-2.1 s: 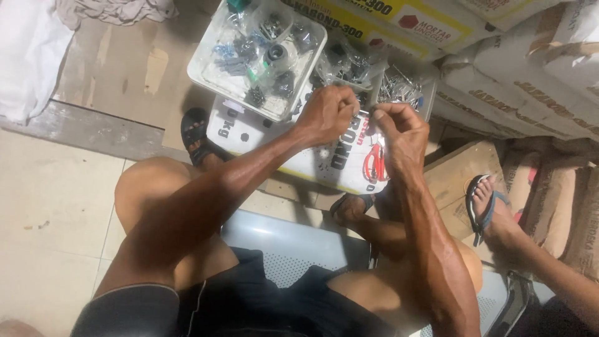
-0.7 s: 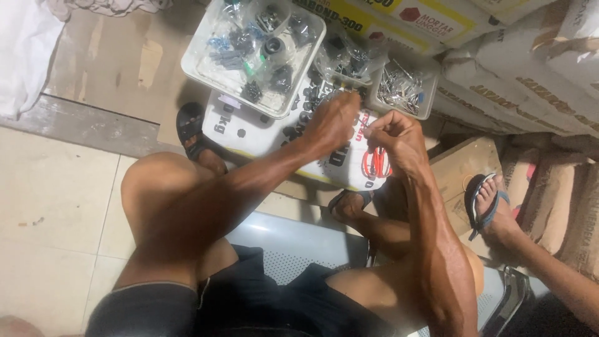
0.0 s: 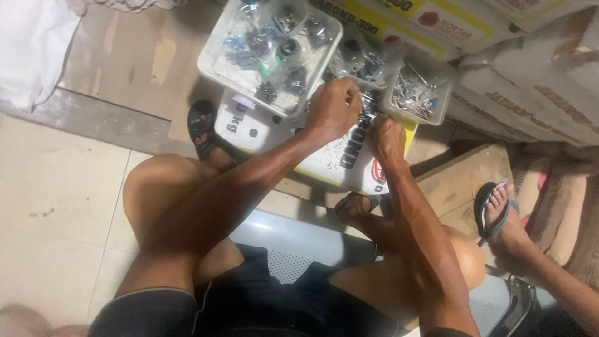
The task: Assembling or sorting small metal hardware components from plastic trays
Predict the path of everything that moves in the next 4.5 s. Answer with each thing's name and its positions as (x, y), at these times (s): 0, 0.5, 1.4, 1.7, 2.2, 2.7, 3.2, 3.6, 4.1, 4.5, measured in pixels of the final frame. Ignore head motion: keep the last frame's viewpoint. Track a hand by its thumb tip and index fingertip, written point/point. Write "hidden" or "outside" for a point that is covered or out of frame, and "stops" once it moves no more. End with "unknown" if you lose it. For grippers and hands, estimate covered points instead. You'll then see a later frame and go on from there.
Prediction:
small metal fastener: hidden hidden (387, 115) (387, 119) (390, 114) (383, 130) (388, 137) hidden hidden hidden
small metal fastener: hidden hidden hidden hidden hidden hidden hidden hidden (371, 113) (402, 112)
left hand: (358, 101)/(357, 103) (362, 99)/(363, 103) (376, 111)/(372, 123) (378, 113)/(376, 120) (387, 115)/(387, 117) (377, 124)/(375, 127) (337, 118)/(339, 115) (355, 103)/(355, 110) (358, 105)/(363, 103) (384, 119)/(383, 126)
right hand: (374, 131)/(374, 130) (366, 122)/(364, 119) (396, 115)/(395, 108) (394, 118)/(395, 115) (390, 118)/(394, 115) (384, 136)/(388, 129) (389, 150)/(386, 149) (372, 124)/(370, 114) (373, 119)/(375, 113) (415, 118)/(413, 109)

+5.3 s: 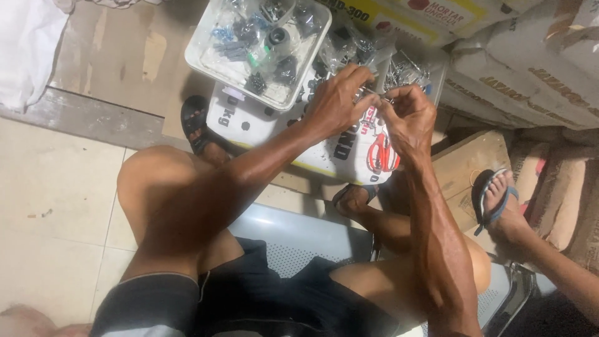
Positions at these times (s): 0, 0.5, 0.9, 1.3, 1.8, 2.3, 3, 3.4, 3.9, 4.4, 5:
small metal fastener: (385, 100) (372, 112) (384, 124) hidden hidden hidden hidden hidden hidden hidden hidden
small metal fastener: hidden hidden hidden hidden hidden (396, 101) (375, 93) (364, 120) (382, 125) hidden hidden
left hand: (370, 97)/(371, 86) (364, 105)/(369, 102) (357, 104)/(358, 101) (357, 94)/(357, 93) (355, 89)/(356, 86) (374, 102)/(375, 110) (373, 93)/(374, 92) (356, 103)/(361, 107) (347, 100)/(348, 88) (357, 91)/(356, 76) (351, 82)/(360, 79)
right hand: (381, 99)/(388, 94) (367, 116)/(372, 104) (380, 127)/(380, 123) (356, 112)/(358, 106) (354, 108)/(361, 104) (408, 101)/(408, 96) (378, 99)/(377, 91) (364, 121)/(367, 114) (381, 128)/(376, 125) (351, 97)/(356, 80) (369, 98)/(363, 90)

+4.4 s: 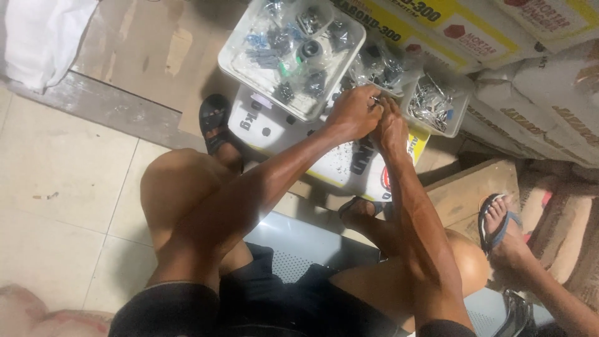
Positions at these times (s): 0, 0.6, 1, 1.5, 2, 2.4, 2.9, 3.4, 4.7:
small metal fastener: hidden (391, 110) (431, 132) (400, 132) (408, 120) (400, 126) (391, 137) hidden hidden
left hand: (384, 111)/(383, 96) (380, 103)/(388, 100) (404, 124)/(409, 130) (389, 124)/(390, 125) (404, 108)/(390, 102) (396, 114)/(397, 117) (361, 119)/(361, 117) (366, 110)/(367, 108) (398, 123)/(403, 128)
right hand: (372, 114)/(379, 97) (391, 117)/(387, 109) (431, 136)/(436, 127) (406, 134)/(413, 129) (415, 123)/(416, 115) (403, 128)/(407, 126) (387, 140)/(388, 132) (369, 124)/(369, 120) (414, 133)/(414, 128)

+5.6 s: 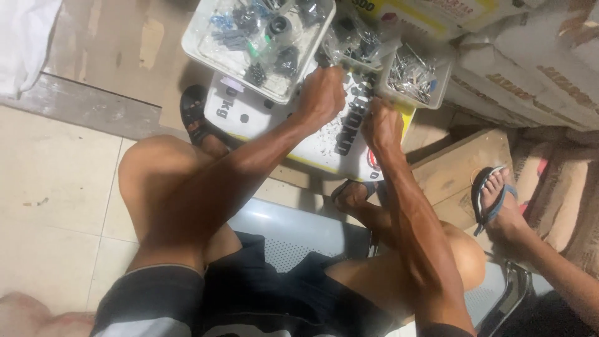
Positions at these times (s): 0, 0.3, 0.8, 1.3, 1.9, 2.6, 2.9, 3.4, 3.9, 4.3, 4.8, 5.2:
small metal fastener: hidden hidden hidden (371, 83) (386, 99) (367, 115) hidden hidden hidden hidden hidden hidden
small metal fastener: hidden hidden hidden hidden hidden hidden hidden hidden (402, 90) (388, 93) (381, 85) (379, 93)
left hand: (336, 80)/(340, 98) (344, 64)/(348, 72) (345, 73)/(342, 77) (363, 81)/(367, 79) (377, 98)/(378, 98) (336, 99)/(335, 92) (343, 75)/(344, 77) (346, 74)/(352, 75) (378, 96)/(381, 96) (369, 94)/(377, 92) (376, 79)/(370, 75) (377, 94)/(384, 95)
right hand: (378, 107)/(372, 111) (370, 100)/(369, 105) (344, 101)/(349, 92) (376, 85)/(375, 77) (385, 106)/(390, 97) (365, 114)/(369, 107) (355, 109)/(358, 105) (338, 109)/(345, 102) (414, 97)/(410, 88) (392, 101)/(394, 93) (382, 91)/(387, 86) (380, 99)/(382, 93)

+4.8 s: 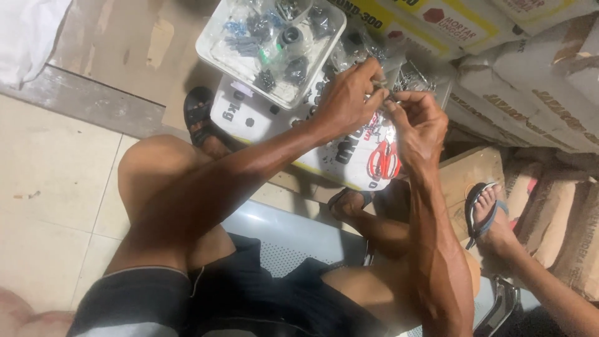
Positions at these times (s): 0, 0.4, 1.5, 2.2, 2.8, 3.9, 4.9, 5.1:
small metal fastener: hidden hidden hidden (373, 85) (405, 107) (386, 121) hidden hidden
left hand: (384, 90)/(379, 87) (384, 105)/(392, 106) (371, 70)/(373, 71) (365, 88)/(370, 95) (385, 99)/(386, 109) (376, 90)/(376, 92) (367, 61)/(367, 68) (364, 60)/(366, 65)
right hand: (390, 103)/(396, 98) (388, 110)/(390, 105) (367, 112)/(367, 120) (371, 103)/(371, 98) (411, 115)/(412, 101) (382, 114)/(387, 120) (334, 105)/(333, 111) (334, 101)/(338, 111)

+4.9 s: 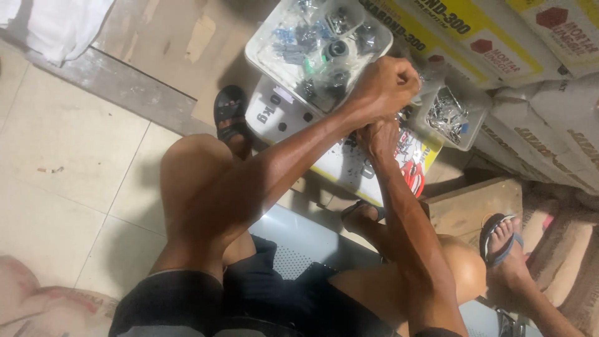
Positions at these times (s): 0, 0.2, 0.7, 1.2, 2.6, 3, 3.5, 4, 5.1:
small metal fastener: hidden hidden (433, 123) (436, 115) (413, 133) hidden hidden hidden hidden
small metal fastener: hidden hidden hidden hidden hidden hidden hidden (434, 120) (420, 140)
left hand: (415, 85)/(414, 92) (411, 84)/(412, 89) (426, 127)/(439, 128) (415, 113)/(418, 115) (398, 100)/(396, 102) (401, 70)/(406, 81) (412, 67)/(417, 74) (431, 112)/(420, 116) (417, 124)/(413, 128)
right hand: (367, 121)/(366, 127) (368, 117)/(371, 127) (433, 128)/(432, 127) (442, 119)/(446, 113) (413, 132)/(419, 133) (400, 135)/(397, 140) (373, 113)/(372, 117) (435, 130)/(441, 113) (411, 139)/(424, 137)

